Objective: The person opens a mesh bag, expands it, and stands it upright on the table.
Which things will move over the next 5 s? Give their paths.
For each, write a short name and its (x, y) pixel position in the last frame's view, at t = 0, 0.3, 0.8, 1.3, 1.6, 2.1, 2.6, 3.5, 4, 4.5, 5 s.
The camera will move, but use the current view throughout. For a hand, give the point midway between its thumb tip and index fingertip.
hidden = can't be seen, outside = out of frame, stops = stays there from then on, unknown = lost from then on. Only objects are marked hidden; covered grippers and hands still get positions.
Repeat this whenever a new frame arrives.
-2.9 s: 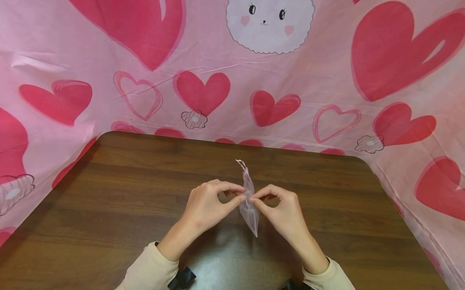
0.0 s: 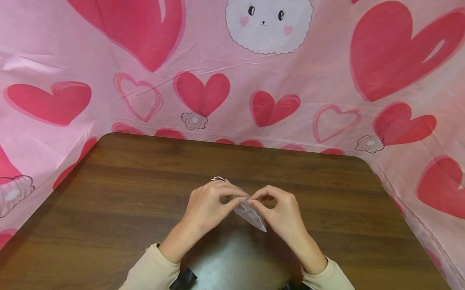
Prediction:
translucent white mesh drawstring bag: (246, 207) (243, 203) (241, 201) (245, 204) (245, 205) (243, 201) stops
left hand: (246, 200) (241, 193) (240, 192) (243, 197) (244, 199) (239, 195) (238, 192) (245, 199) (242, 198) stops

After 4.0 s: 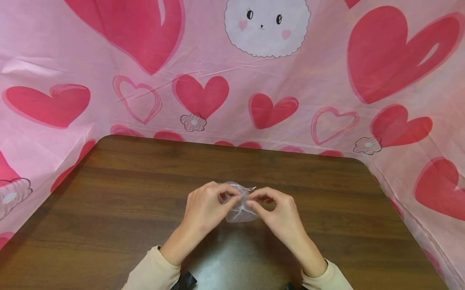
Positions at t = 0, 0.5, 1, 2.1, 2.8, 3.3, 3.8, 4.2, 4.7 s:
translucent white mesh drawstring bag: (242, 202) (241, 201) (242, 199) (239, 194) (236, 189) (239, 199) (244, 209) (244, 210) (240, 207)

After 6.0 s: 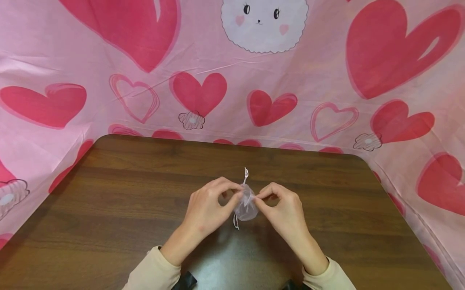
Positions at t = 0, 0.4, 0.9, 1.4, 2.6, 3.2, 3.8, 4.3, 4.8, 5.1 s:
right hand: (257, 202) (251, 203) (247, 202) (251, 201) (253, 200) (255, 197) (254, 200) stops

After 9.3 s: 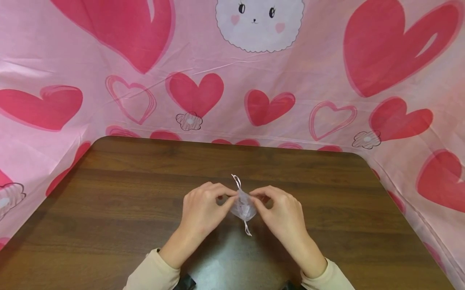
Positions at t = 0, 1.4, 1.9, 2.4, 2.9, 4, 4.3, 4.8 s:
left hand: (238, 198) (239, 203) (228, 192) (232, 195) (231, 199) (233, 196) (234, 198) (230, 194)

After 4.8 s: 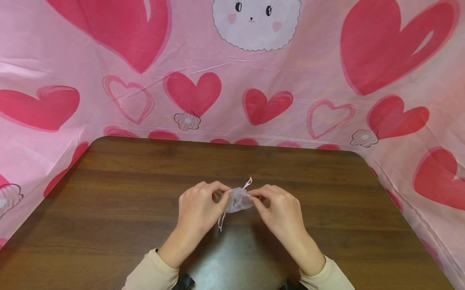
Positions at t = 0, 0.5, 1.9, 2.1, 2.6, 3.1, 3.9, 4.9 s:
right hand: (251, 198) (250, 197) (253, 191) (253, 193) (258, 188) (251, 193) (248, 199) (247, 204)

